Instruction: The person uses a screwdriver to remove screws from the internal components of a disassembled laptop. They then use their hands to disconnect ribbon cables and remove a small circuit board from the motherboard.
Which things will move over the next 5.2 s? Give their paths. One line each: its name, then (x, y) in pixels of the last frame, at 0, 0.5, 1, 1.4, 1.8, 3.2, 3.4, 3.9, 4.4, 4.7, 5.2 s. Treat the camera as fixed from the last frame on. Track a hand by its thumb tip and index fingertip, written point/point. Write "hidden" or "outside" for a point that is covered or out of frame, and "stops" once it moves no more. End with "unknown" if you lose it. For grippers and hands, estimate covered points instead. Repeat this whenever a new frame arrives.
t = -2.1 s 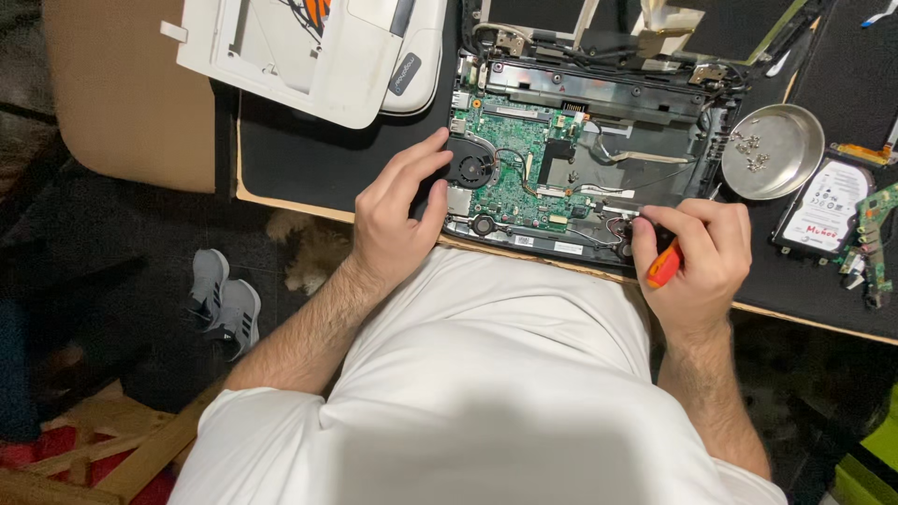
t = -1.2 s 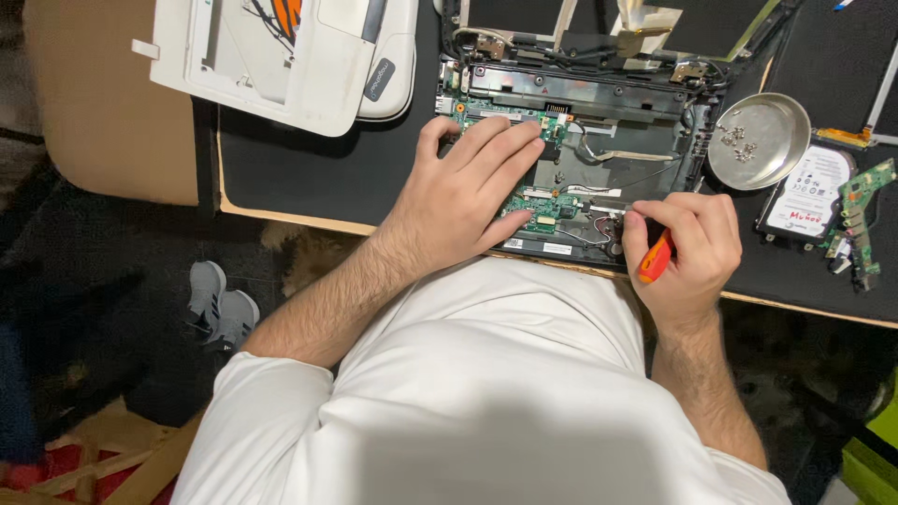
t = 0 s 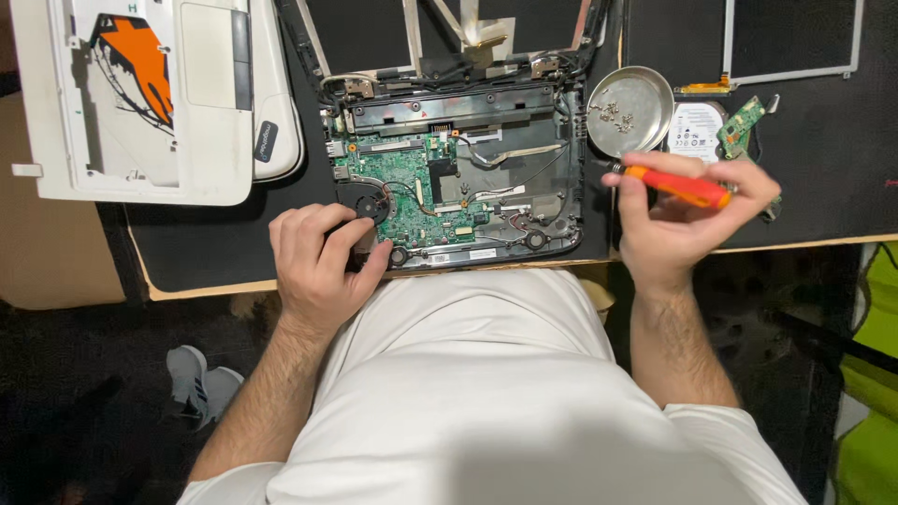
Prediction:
red and orange screwdriver: (673, 185) (708, 143) (706, 132) (705, 130) (755, 140) (469, 207) (470, 211) (477, 211) (474, 215) stops
left hand: (387, 235)/(365, 226) (389, 234)/(371, 231) (387, 232)/(370, 229) (383, 232)/(370, 228) (381, 231)/(371, 229) (405, 230)/(393, 220) (410, 225)/(399, 221) (402, 224)/(395, 227) stops
right hand: (634, 166)/(709, 180) (682, 134)/(750, 115) (680, 127)/(739, 103) (679, 125)/(737, 101) (745, 129)/(827, 117) (455, 212)/(484, 179) (458, 216)/(486, 181) (461, 221)/(498, 179) (453, 224)/(488, 185) (452, 227)/(486, 190) (445, 229)/(482, 183)

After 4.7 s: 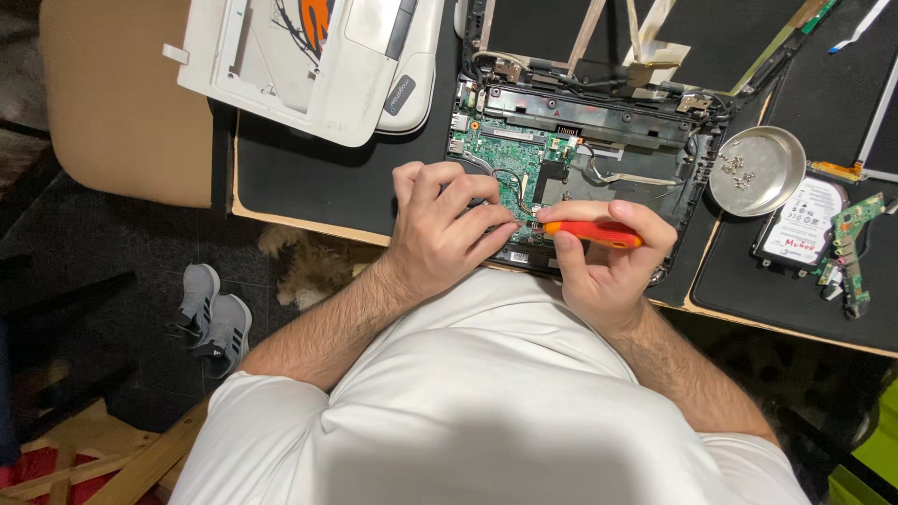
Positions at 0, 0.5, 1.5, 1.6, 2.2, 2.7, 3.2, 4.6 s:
red and orange screwdriver: (586, 231) (584, 229) (577, 222) (576, 220) (592, 224) (591, 241) (581, 243) (561, 248)
left hand: (513, 211)/(505, 219) (513, 214)/(508, 216) (517, 219)/(513, 218) (517, 219)/(513, 218) (517, 232)/(507, 218) (530, 266)/(528, 244) stops
right hand: (561, 233)/(614, 207) (551, 232)/(613, 200) (544, 229)/(618, 206) (542, 232)/(619, 202) (559, 232)/(641, 205) (568, 250)/(631, 226) (558, 248)/(610, 231) (546, 247)/(565, 246)

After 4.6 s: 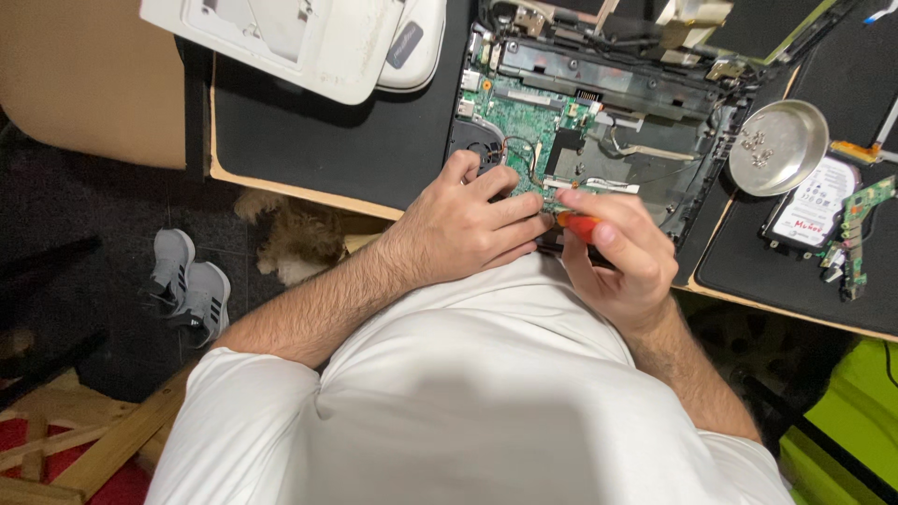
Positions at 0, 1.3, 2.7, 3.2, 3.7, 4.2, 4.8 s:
right hand: (559, 223)/(587, 223) (566, 227)/(592, 242) (559, 227)/(606, 222) (576, 227)/(566, 208) (573, 215)/(584, 195) (585, 229)/(574, 223) (576, 212)/(625, 235)

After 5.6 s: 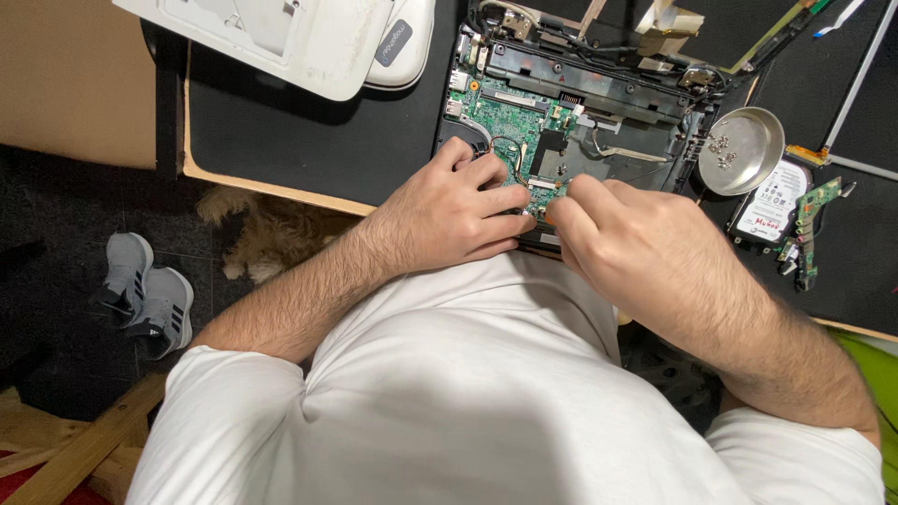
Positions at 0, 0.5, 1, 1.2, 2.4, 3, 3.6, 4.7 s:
red and orange screwdriver: (558, 215) (553, 216) hidden hidden hidden (592, 259) (673, 272) (769, 193)
left hand: (526, 234)/(518, 219) (528, 236)/(522, 219) (526, 235)/(522, 219) (524, 236)/(522, 219) (521, 234)/(512, 218) (530, 237)/(531, 219) (541, 228)/(537, 213) (477, 189)/(476, 195)
right hand: (567, 219)/(589, 235) (556, 211)/(599, 239) (601, 234)/(592, 237) (551, 220)/(590, 242) (566, 229)/(573, 244) (557, 253)/(576, 240) (661, 269)/(670, 263) (753, 175)/(798, 184)

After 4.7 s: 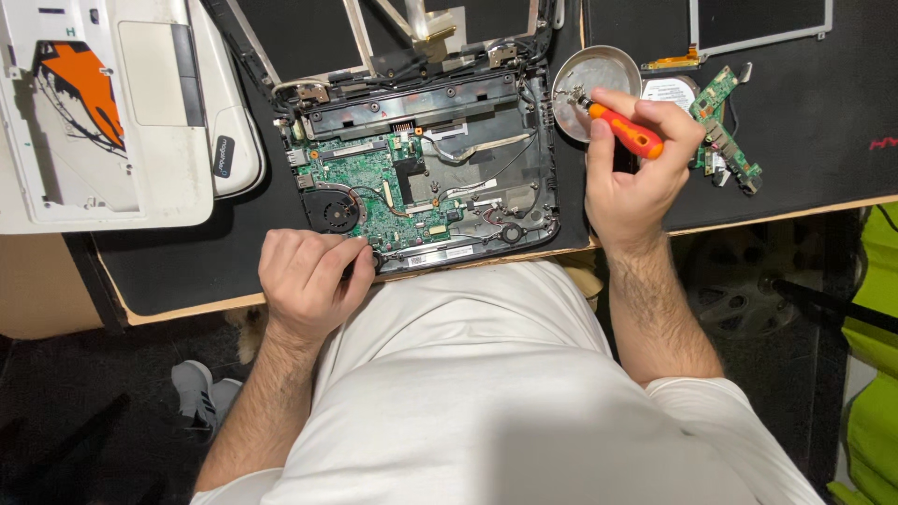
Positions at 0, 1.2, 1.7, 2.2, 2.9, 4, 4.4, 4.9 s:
red and orange screwdriver: (623, 129) (456, 191) (437, 197) (435, 201) (429, 221) (392, 250) (381, 252) (381, 250)
left hand: (362, 239)/(362, 245) (351, 243)/(347, 242) (363, 234)/(349, 223) (355, 224)/(353, 223) (358, 223)/(355, 229) (346, 282)/(330, 269) stops
right hand: (604, 117)/(639, 111) (422, 199)/(470, 165) (408, 200)/(449, 173) (403, 211)/(448, 177) (390, 227)/(434, 206) (364, 259)/(384, 241) (353, 259)/(371, 247) (355, 256)/(370, 244)

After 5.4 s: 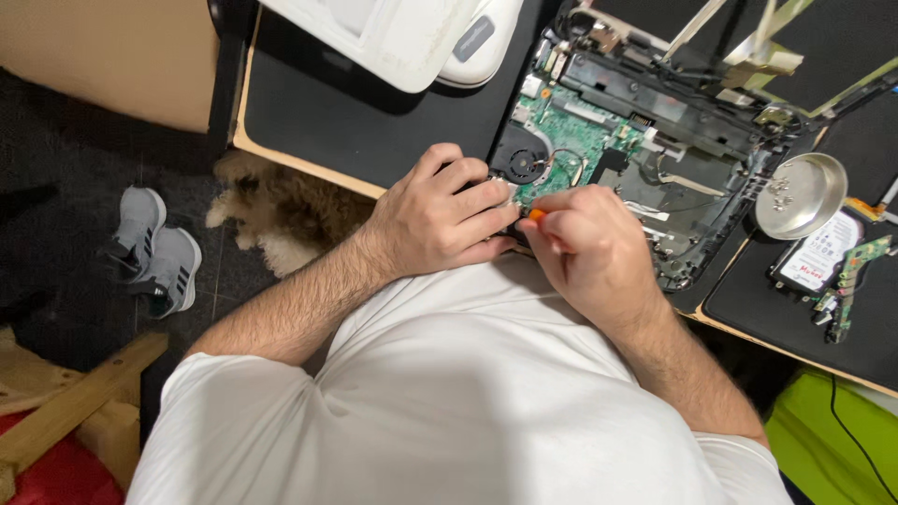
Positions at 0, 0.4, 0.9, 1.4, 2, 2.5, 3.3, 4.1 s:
right hand: (530, 214)/(552, 233) (529, 212)/(550, 211) (538, 211)/(557, 208) (532, 219)/(560, 220) (531, 217)/(544, 225) (530, 221)/(540, 229) (536, 220)/(560, 227) (524, 223)/(546, 229)

